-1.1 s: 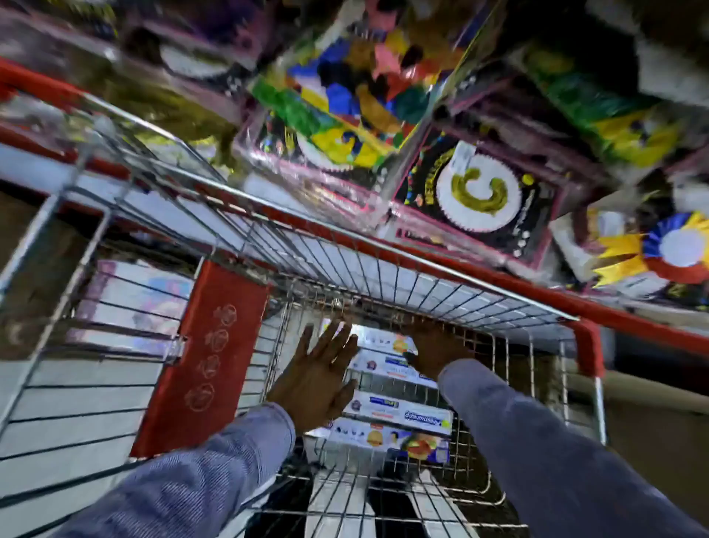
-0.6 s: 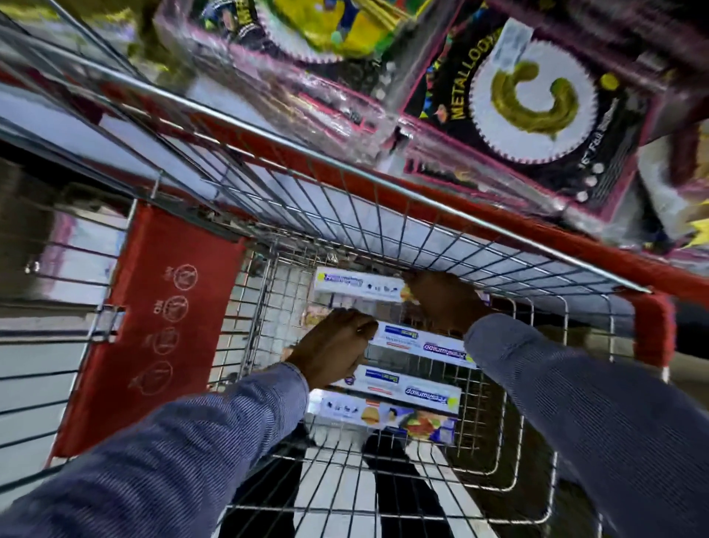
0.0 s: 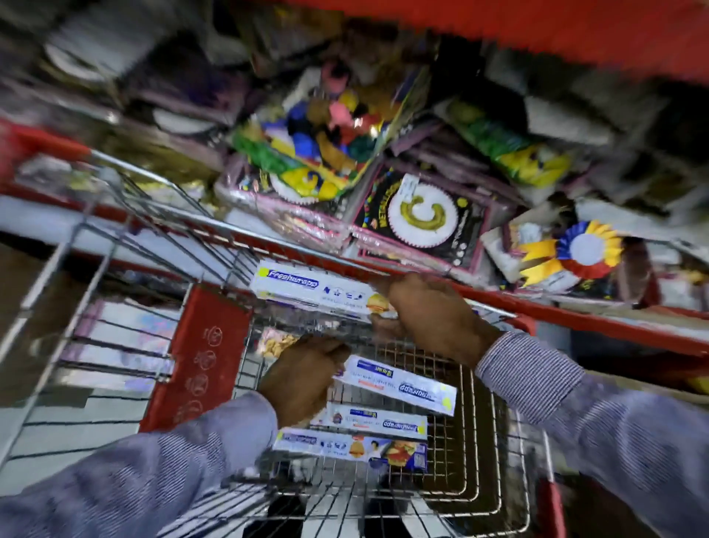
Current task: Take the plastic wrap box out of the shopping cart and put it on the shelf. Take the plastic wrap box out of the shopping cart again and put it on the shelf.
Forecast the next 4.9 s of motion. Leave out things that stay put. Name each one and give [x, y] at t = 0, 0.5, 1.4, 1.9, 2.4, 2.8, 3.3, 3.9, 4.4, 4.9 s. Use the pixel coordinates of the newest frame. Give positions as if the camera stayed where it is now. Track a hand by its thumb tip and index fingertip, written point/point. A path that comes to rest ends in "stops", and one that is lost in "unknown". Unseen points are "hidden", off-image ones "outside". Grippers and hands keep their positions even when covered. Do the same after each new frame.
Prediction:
white and blue plastic wrap box: [341, 296] outside outside outside outside outside outside hidden hidden hidden
white and blue plastic wrap box: [357, 372] outside outside outside outside outside outside stops
white and blue plastic wrap box: [354, 418] [354, 418] [354, 418] [354, 418] [354, 418] [354, 418] [354, 418] [354, 418] [354, 401] [361, 344]
white and blue plastic wrap box: [349, 448] [349, 448] [349, 448] [349, 448] [349, 448] [349, 448] [349, 448] [349, 448] [343, 439] [348, 434]
left hand: [315, 407]/[341, 361] [327, 39]/outside outside outside outside outside [432, 90]/outside [323, 421]/[323, 369] [314, 469]/[329, 437] [320, 433]/[339, 415]
right hand: [366, 317]/[364, 281] outside outside outside outside outside [525, 73]/outside [373, 417]/[364, 373] [368, 414]/[364, 394] [368, 362]/[369, 333]

